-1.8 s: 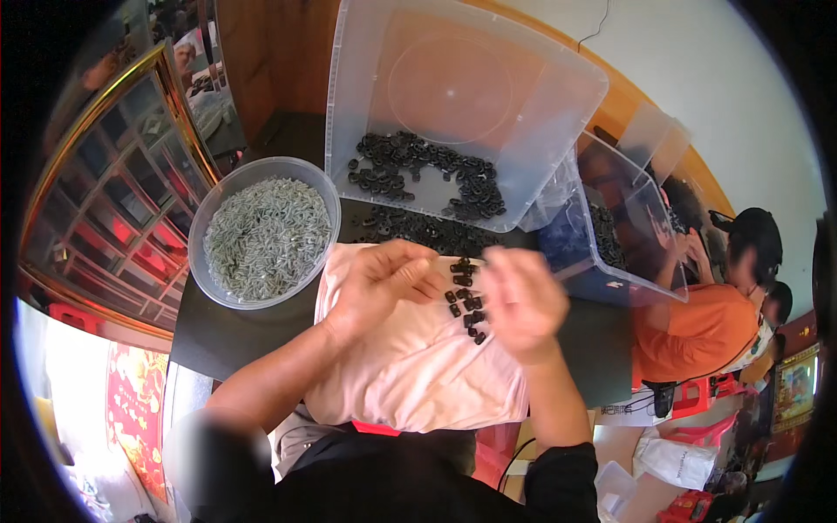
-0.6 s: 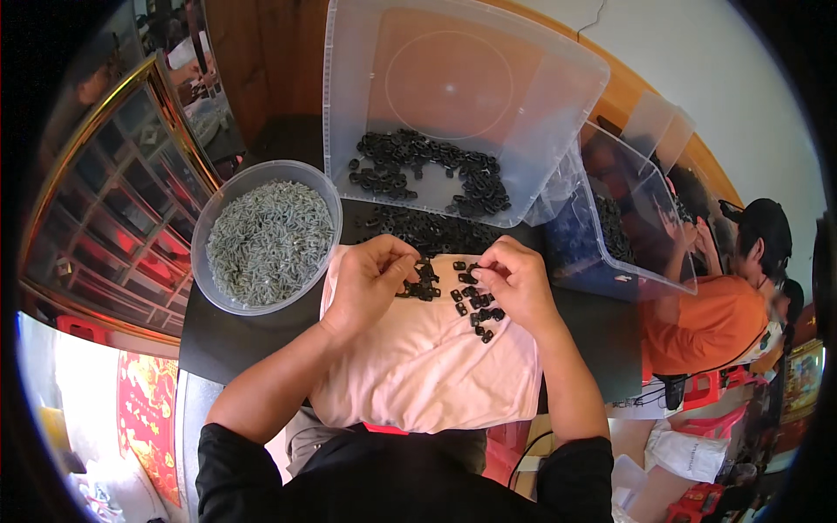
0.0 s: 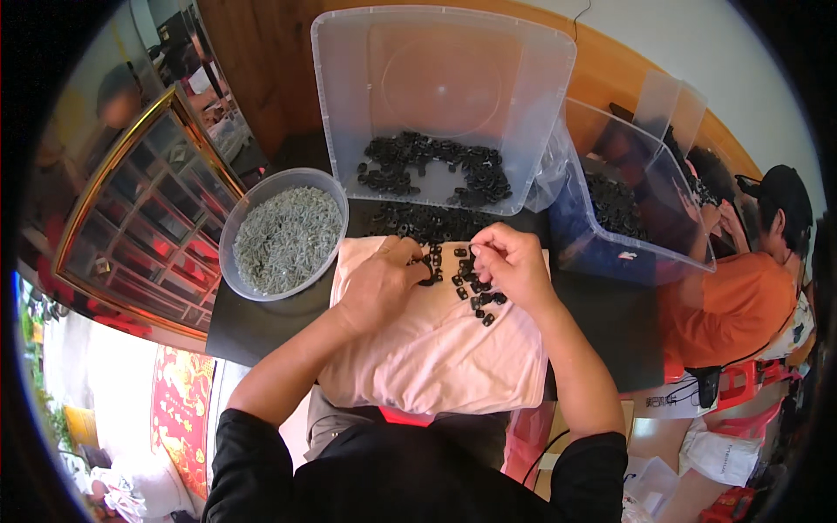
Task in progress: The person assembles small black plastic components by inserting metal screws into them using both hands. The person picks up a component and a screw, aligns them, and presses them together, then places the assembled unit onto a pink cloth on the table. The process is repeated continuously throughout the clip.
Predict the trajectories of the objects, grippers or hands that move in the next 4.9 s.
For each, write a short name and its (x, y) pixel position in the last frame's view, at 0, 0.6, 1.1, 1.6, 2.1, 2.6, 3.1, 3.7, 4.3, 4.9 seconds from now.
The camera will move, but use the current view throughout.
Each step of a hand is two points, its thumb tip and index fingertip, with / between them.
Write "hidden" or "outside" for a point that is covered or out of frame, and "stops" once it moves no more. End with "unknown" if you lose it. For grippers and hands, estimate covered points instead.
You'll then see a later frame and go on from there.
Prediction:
pinch of small silver metal pieces: hidden hidden hidden hidden (275, 232) (334, 275) (409, 324) stops
small black plastic clip: hidden hidden hidden hidden hidden hidden hidden (487, 320) (489, 321) (467, 251)
left hand: (410, 285)/(424, 276) (283, 239)/(282, 218) (313, 246)/(316, 232) (318, 249)/(316, 232) (290, 219)/(288, 219) (399, 304)/(400, 301) (396, 321)/(418, 314) (374, 329)/(384, 315) (441, 346)/(436, 346) (441, 283)/(443, 278)
right hand: (476, 251)/(474, 251) (465, 260)/(465, 258) (461, 263)/(463, 262) (446, 287)/(442, 276) (459, 267)/(462, 266) (523, 220)/(529, 218) (612, 276)/(617, 273) (546, 323)/(545, 319) (501, 324)/(500, 315) (470, 260)/(470, 257)

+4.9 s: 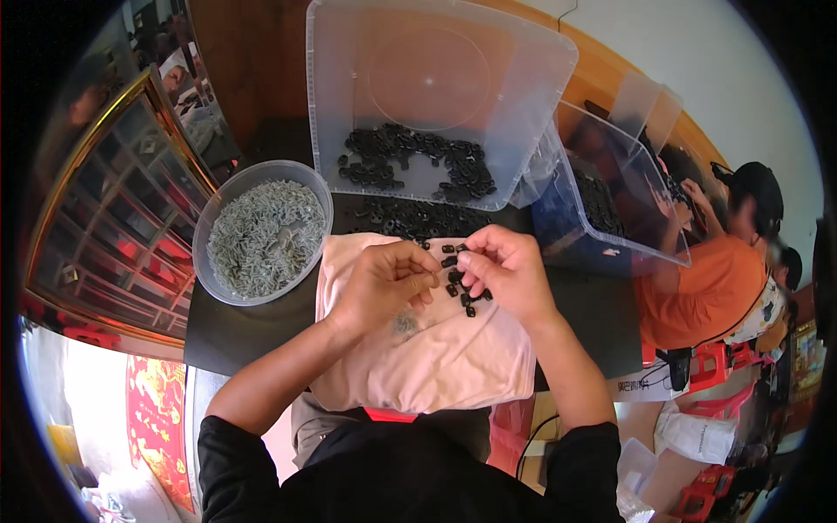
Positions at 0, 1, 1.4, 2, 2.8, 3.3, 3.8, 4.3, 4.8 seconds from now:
small black plastic clip: (462, 248) (434, 270) (434, 272) (428, 269) (479, 225) (494, 218) (460, 241) (455, 249) (452, 253)
curved black plastic housing: hidden hidden hidden hidden hidden (412, 221) (430, 259) stops
small silver metal screw: (435, 273) (430, 275) (430, 277) (425, 272) (468, 224) (482, 217) (450, 244) (448, 255) (445, 258)
left hand: (434, 280)/(435, 275) (425, 276)/(430, 276) (425, 279)/(430, 279) (422, 279)/(424, 271) (418, 221)/(419, 208) (411, 219)/(418, 206) (425, 266)/(430, 239) (432, 265)/(435, 252) (433, 267)/(438, 254)
right hand: (463, 257)/(463, 254) (442, 277)/(447, 280) (443, 281)/(448, 284) (434, 277)/(439, 285) (482, 225)/(480, 234) (494, 218)/(492, 227) (462, 245)/(461, 251) (458, 255)/(458, 258) (455, 261)/(460, 264)

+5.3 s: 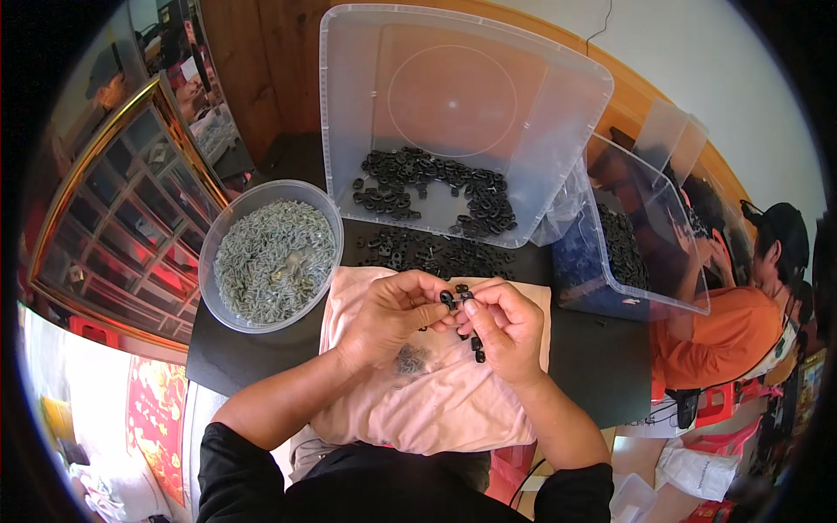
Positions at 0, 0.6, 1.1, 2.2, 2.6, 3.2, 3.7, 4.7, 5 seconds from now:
curved black plastic housing: (447, 299) (449, 300) (450, 301) (458, 309) (458, 318) (459, 312) hidden hidden hidden
left hand: (444, 309)/(452, 290) (445, 308)/(451, 292) (448, 309)/(455, 295) (443, 297)/(455, 305) (448, 307)/(458, 315) (442, 304)/(453, 308) (401, 246)/(412, 257) (444, 302)/(446, 318) (445, 309)/(445, 312)
right hand: (469, 306)/(472, 306) (468, 306)/(472, 306) (465, 307)/(467, 308) (458, 316)/(466, 287) (461, 322)/(464, 296) (456, 317)/(464, 291) (676, 239)/(682, 222) (462, 321)/(461, 309) (458, 321)/(463, 305)

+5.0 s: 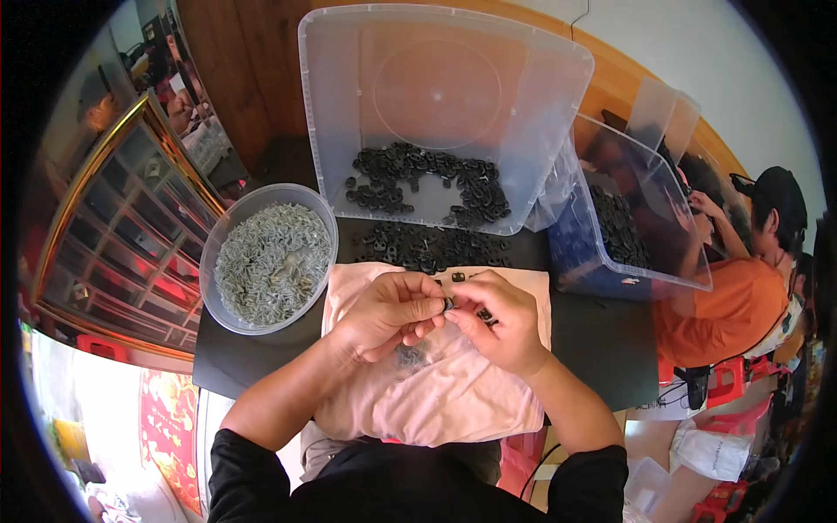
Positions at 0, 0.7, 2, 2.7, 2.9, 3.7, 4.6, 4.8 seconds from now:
small black plastic clip: (449, 303) (470, 272) (479, 262) (455, 303) (449, 315) (447, 316) (474, 277) (479, 276)
left hand: (441, 299)/(442, 302) (418, 235)/(420, 231) (417, 237)/(420, 231) (432, 304)/(436, 293) (434, 310)/(438, 299) (438, 315)/(440, 309) (277, 265)/(275, 257) (298, 259)/(294, 254)
right hand: (456, 310)/(458, 293) (472, 272)/(474, 279) (477, 265)/(483, 274) (460, 305)/(460, 306) (453, 315)/(456, 317) (451, 319)/(462, 326) (479, 278)/(480, 287) (484, 277)/(484, 286)

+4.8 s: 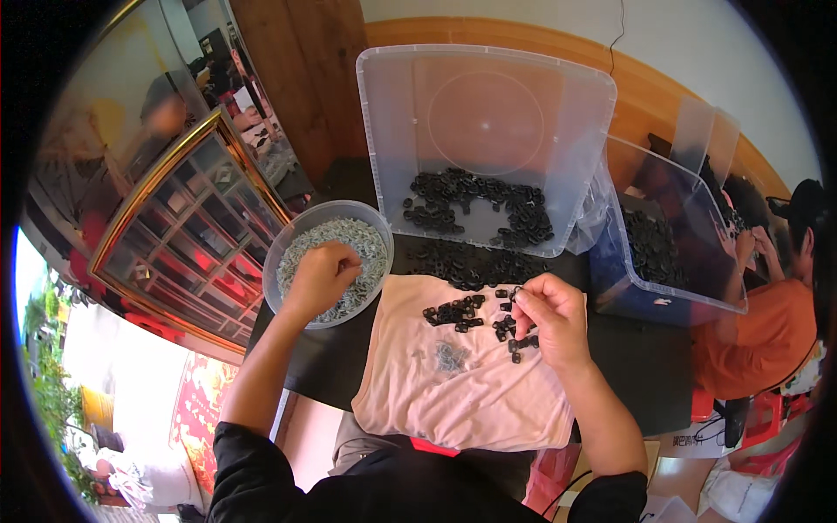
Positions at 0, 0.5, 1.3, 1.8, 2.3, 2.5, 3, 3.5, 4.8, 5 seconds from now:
small black plastic clip: (517, 292) (517, 290) (513, 294) (506, 291) (523, 281) (518, 289) (505, 292) (515, 300) (493, 313) (492, 314)
curved black plastic housing: hidden hidden (475, 284) (502, 319) (503, 334) (504, 332) (497, 348) (487, 325) stops
left hand: (357, 268)/(353, 263) (453, 285)/(460, 272) (471, 292)/(476, 282) (495, 327)/(488, 322) (499, 340)/(496, 334) (499, 338)/(496, 334) (496, 350)/(493, 346) (481, 325)/(486, 321) stops
right hand: (521, 292)/(521, 301) (520, 292)/(520, 301) (515, 296)/(518, 303) (509, 297)/(514, 297) (528, 288)/(532, 288) (518, 296)/(521, 295) (517, 294)/(520, 298) (521, 301)/(525, 299) (505, 318)/(499, 309) (502, 318)/(498, 311)

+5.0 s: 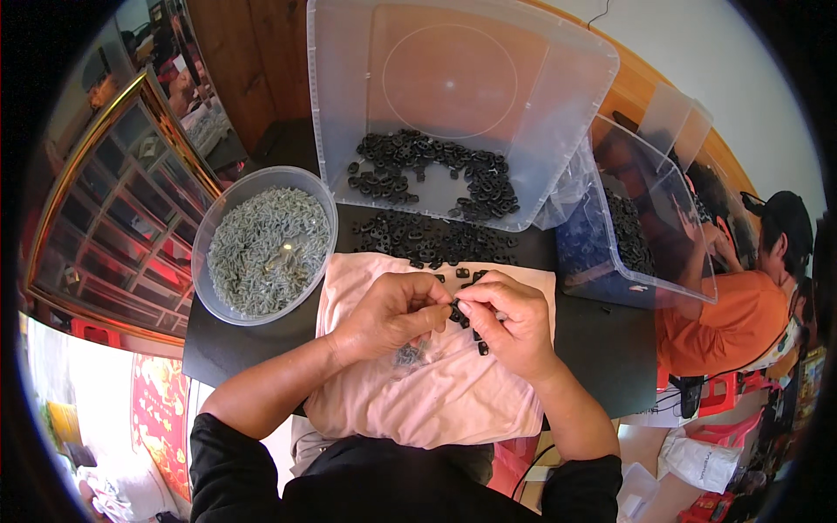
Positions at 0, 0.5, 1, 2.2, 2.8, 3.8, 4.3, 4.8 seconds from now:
left hand: (447, 310)/(448, 311) (444, 298)/(447, 300) (444, 299)/(448, 304) (415, 261)/(417, 261) (423, 332)/(420, 329) (439, 316)/(435, 312) (446, 311)/(453, 302) (448, 313)/(449, 310)
right hand: (468, 305)/(464, 298) (451, 316)/(456, 288) (449, 314)/(453, 293) (472, 309)/(472, 300) (471, 300)/(478, 298) (466, 307)/(469, 297) (470, 303)/(472, 302) (461, 314)/(469, 317)

